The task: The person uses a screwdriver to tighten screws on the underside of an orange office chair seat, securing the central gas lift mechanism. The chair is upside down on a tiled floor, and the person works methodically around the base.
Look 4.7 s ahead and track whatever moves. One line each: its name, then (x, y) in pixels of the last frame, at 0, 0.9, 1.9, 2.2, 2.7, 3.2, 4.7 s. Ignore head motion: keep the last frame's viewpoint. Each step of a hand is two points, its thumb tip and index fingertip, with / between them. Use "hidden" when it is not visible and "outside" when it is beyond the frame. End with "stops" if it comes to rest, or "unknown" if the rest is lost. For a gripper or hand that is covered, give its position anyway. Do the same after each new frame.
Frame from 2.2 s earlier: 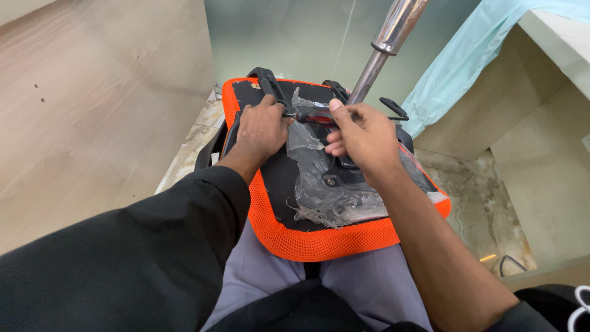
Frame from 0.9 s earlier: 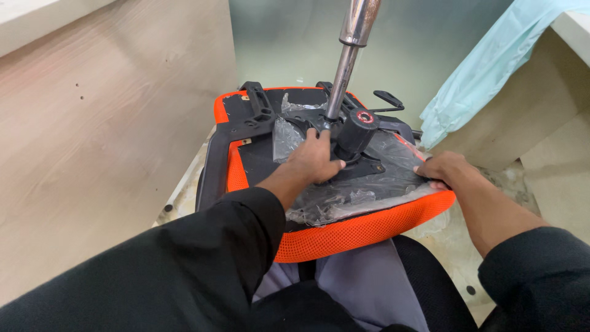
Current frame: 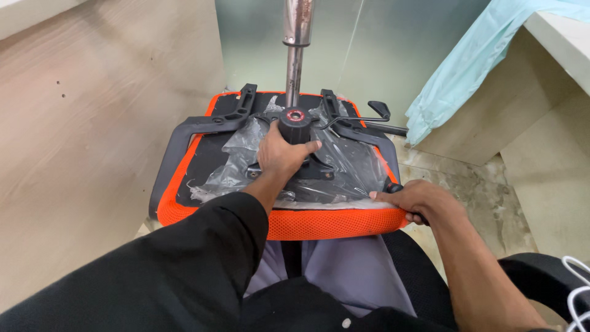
red and black screwdriver: (396, 191) (397, 207) (394, 216) (390, 219) (394, 219) (407, 218) (413, 212)
left hand: (320, 146)/(283, 122) (315, 131)/(281, 126) (316, 131)/(297, 132) (312, 133)/(299, 134) (311, 138)/(302, 138) (317, 140)/(304, 137) (361, 171)/(353, 162)
right hand: (369, 196)/(407, 212) (371, 211)/(407, 239) (368, 219)/(401, 251) (364, 222)/(399, 253) (363, 227)/(401, 250) (382, 225)/(421, 244) (385, 221)/(423, 234)

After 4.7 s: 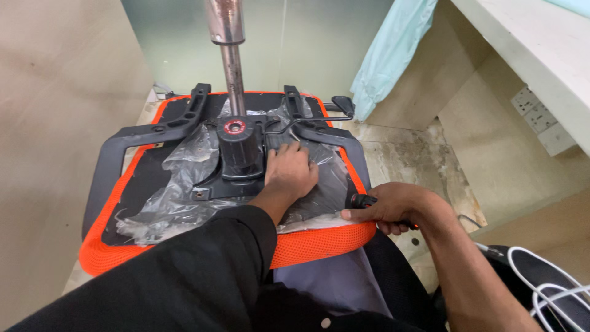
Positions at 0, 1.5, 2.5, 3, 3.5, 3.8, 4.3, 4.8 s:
red and black screwdriver: (369, 203) (315, 117) (300, 128) (298, 140) (308, 140) (297, 138) stops
left hand: (313, 165)/(305, 156) (280, 187)/(282, 162) (281, 176)/(284, 167) (291, 182)/(285, 172) (294, 185)/(287, 175) (288, 185)/(287, 175) stops
right hand: (342, 217)/(381, 224) (304, 117)/(307, 103) (283, 130)/(287, 132) (272, 156)/(286, 139) (294, 151)/(307, 141) (294, 155)/(295, 139) (297, 157)/(294, 142) (292, 157)/(290, 140)

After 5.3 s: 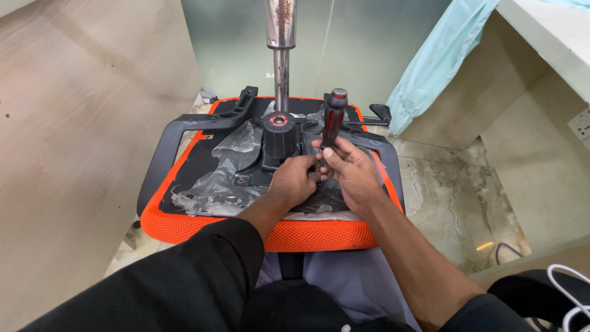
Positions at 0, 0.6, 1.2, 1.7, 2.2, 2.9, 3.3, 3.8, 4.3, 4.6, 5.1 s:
red and black screwdriver: (329, 138) (327, 148) (337, 145) (359, 148) (372, 148) (371, 149) (372, 154) (369, 151) (372, 154) (368, 147) (366, 148)
left hand: (321, 176)/(320, 168) (325, 179)/(318, 168) (326, 181)/(322, 170) (330, 183)/(322, 172) stops
right hand: (326, 153)/(323, 138) (317, 163)/(322, 146) (323, 162)/(331, 145) (329, 155)/(342, 141) (360, 149)/(369, 144) (359, 148)/(358, 144) (352, 150)/(360, 147) (351, 150)/(355, 147) (354, 150)/(357, 150) (360, 151)/(366, 145) (352, 153)/(360, 146)

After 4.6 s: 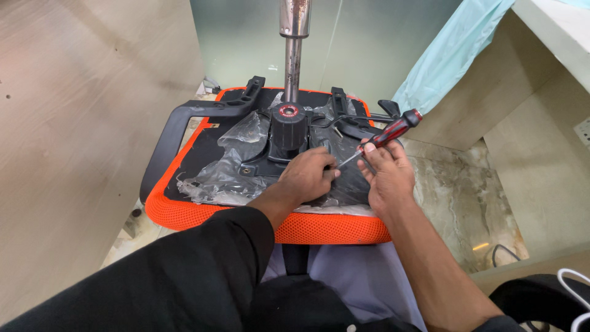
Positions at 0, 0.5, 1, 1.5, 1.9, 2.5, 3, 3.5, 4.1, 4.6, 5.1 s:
right hand: (369, 145)/(375, 139) (361, 147)/(369, 140) (364, 147)/(372, 140) (366, 147)/(375, 140) (371, 146)/(378, 137) (364, 141)/(369, 141) (365, 141)/(368, 143) (362, 143)/(363, 142) (364, 149)/(365, 140) (366, 147)/(370, 136) (366, 139)/(366, 124)

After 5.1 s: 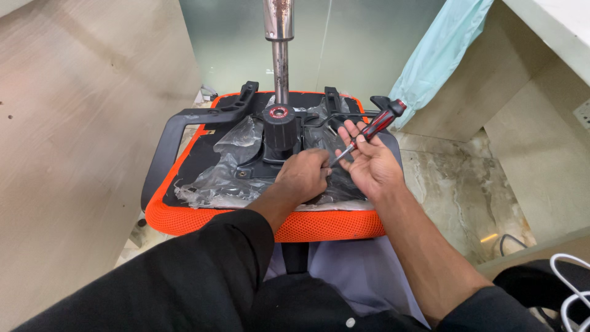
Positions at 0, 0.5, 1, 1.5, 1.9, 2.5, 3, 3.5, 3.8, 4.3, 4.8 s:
red and black screwdriver: (368, 133) (361, 130) (362, 131) (364, 131) (363, 133) (371, 138) stops
right hand: (359, 136)/(359, 122) (351, 138)/(355, 129) (355, 140)/(356, 129) (351, 142)/(354, 135) (353, 142)/(352, 136) (355, 142)/(364, 132) (354, 143)/(362, 137) (356, 140)/(361, 141) (360, 144)/(366, 140) stops

